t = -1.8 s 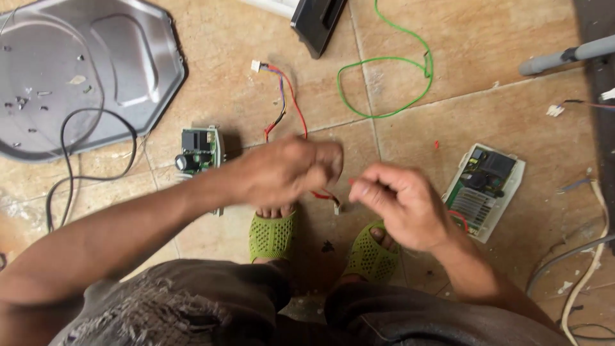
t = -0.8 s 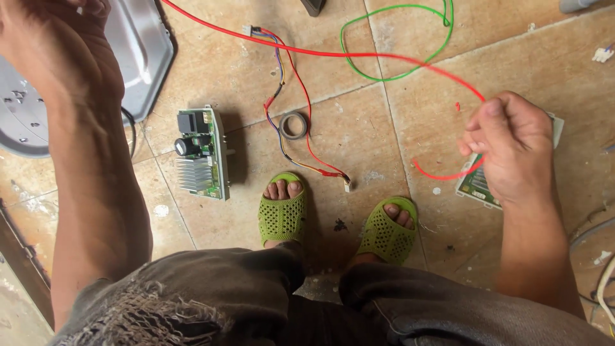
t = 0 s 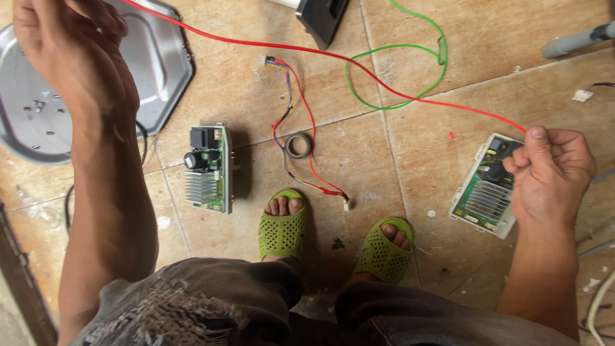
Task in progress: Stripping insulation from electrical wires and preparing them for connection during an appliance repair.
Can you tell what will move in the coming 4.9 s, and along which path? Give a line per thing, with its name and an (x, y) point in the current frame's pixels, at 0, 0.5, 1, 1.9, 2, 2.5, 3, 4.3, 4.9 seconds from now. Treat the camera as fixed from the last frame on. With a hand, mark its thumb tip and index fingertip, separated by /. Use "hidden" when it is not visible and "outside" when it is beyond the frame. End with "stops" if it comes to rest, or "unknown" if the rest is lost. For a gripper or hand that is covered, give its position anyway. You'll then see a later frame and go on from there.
long red wire: (341, 58) (537, 92) (451, 158) (429, 158) (432, 157) (458, 160) (469, 169) (371, 104) (410, 178)
yellow and black pliers: hidden (587, 343) (587, 343) (587, 343) (587, 343) (537, 324) (535, 234) (437, 188) (453, 174)
left hand: outside/(76, 3) (381, 172)/(371, 175) (403, 133)/(395, 99) (406, 192)/(409, 186) (402, 187)/(408, 181) (410, 198)/(422, 195) (431, 168)/(429, 171) (417, 160)/(412, 162) (422, 151)/(417, 159)
right hand: (537, 132)/(546, 138) (562, 147)/(579, 130) (506, 137)/(474, 150) (436, 191)/(441, 177) (492, 210)/(501, 202) (514, 317)/(534, 332) (490, 250)/(539, 218) (419, 206)/(422, 212) (422, 173)/(435, 169)

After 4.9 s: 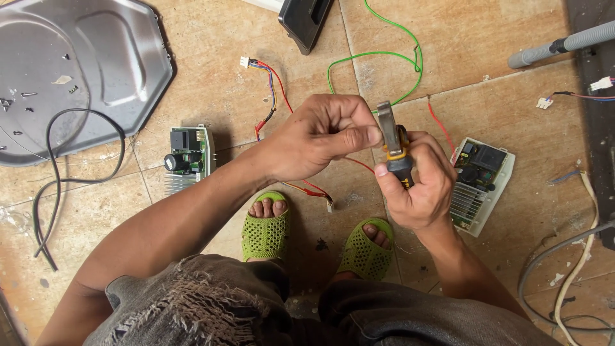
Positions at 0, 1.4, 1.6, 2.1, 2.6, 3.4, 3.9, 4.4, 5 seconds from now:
long red wire: (363, 165) (344, 163) (347, 160) (323, 153) (320, 165) (336, 156) (335, 146) (361, 155) (338, 171)
yellow and black pliers: (398, 159) (460, 48) (472, 81) (441, 105) (417, 115) (446, 107) (502, 82) (407, 118) (393, 127)
left hand: (373, 139)/(369, 147) outside (395, 19)/(399, 68) (394, 87)/(386, 93) (390, 104)/(385, 102) (376, 80)/(381, 74) (386, 71)/(385, 78) (385, 85)/(386, 96) (377, 91)/(370, 99)
right hand: (376, 162)/(389, 158) (439, 24)/(433, 53) (447, 68)/(454, 81) (429, 123)/(404, 139) (393, 138)/(393, 148) (469, 123)/(429, 72) (467, 118)/(493, 92) (383, 132)/(402, 124) (375, 147)/(386, 163)

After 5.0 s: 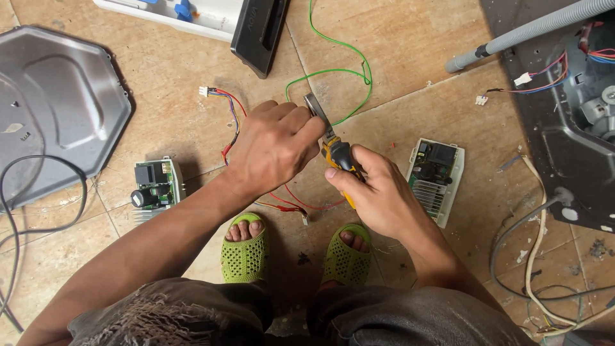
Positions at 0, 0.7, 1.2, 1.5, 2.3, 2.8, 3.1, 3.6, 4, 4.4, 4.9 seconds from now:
long red wire: (296, 198) (321, 204) (263, 194) (300, 196) (353, 143) (354, 168) (304, 133) (346, 166) (332, 171) (308, 174) (312, 158)
yellow and black pliers: (336, 152) (349, 164) (359, 131) (334, 120) (392, 45) (380, 61) (361, 81) stops
left hand: (317, 123)/(312, 130) (321, 153)/(322, 150) (312, 119)/(298, 125) (346, 114)/(331, 133) (436, 30)/(419, 27) (388, 61)/(333, 82) (345, 83)/(330, 86) (248, 47)/(239, 29) (255, 112)/(247, 99) (283, 118)/(273, 112) (280, 119)/(263, 112)
right hand: (326, 170)/(339, 183) (328, 165)/(346, 165) (347, 142)/(352, 163) (331, 125)/(336, 104) (317, 38)/(326, 49) (361, 71)/(387, 74) (371, 17)/(325, 22) (376, 72)/(362, 86) (379, 75)/(363, 98) (314, 108)/(303, 95) (293, 136)/(305, 127)

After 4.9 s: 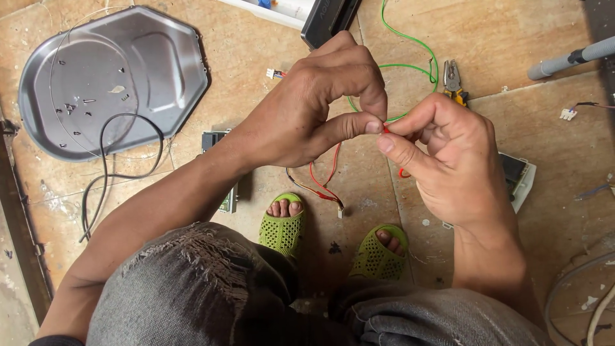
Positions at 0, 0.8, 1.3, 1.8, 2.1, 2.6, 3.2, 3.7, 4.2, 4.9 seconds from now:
long red wire: (402, 174) (408, 102) (403, 105) (380, 90) (299, 127) (297, 184) (300, 179) (289, 163) (277, 167) (288, 165)
left hand: (382, 132)/(369, 123) (384, 122)/(401, 89) (377, 132)/(367, 129) outside/(266, 14) unknown
right hand: (384, 149)/(399, 142) (397, 136)/(420, 136) (392, 148)/(401, 144) (399, 114)/(388, 115) (361, 172)/(357, 173) (322, 237)/(318, 247) (335, 238)/(330, 233) (336, 230)/(338, 234) (333, 237)/(333, 235) (357, 226)/(358, 226)

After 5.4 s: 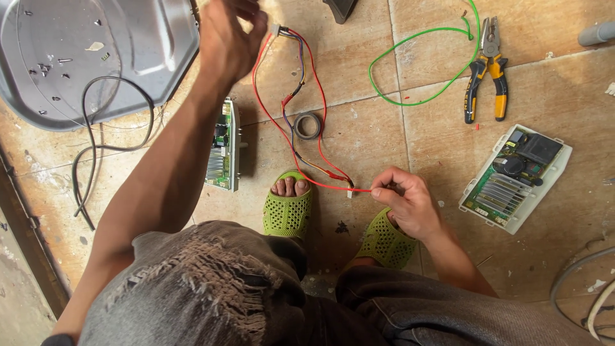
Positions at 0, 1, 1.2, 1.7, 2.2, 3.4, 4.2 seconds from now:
yellow and black pliers: (488, 68) (488, 68) (498, 75) (451, 165) (383, 172) (381, 169) (393, 168)
left hand: (264, 12)/(248, 1) (360, 154)/(361, 153) (360, 144)/(360, 145) (361, 128)/(360, 132) (362, 132)/(360, 135) (365, 146)/(363, 148) (359, 153)/(354, 151)
right hand: (374, 194)/(373, 194) (463, 94)/(483, 89) (463, 100)/(507, 71) (434, 167)/(433, 166) (366, 188)/(371, 189) (367, 186)/(378, 190) (380, 179)/(389, 191)

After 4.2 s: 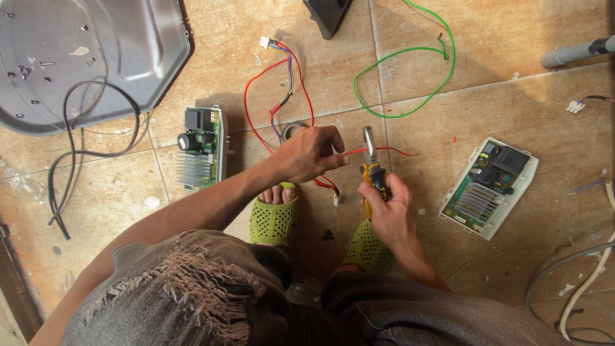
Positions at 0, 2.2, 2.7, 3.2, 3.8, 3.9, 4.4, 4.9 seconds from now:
long red wire: (272, 150) (305, 187) (299, 195) (309, 189) (285, 164) (288, 164) stops
yellow and black pliers: (373, 175) hidden (391, 269) (407, 246) (381, 193) stops
left hand: (340, 160)/(336, 158) (275, 69)/(267, 76) (278, 85)/(272, 89) (287, 83)/(277, 61) (365, 180)/(363, 181) stops

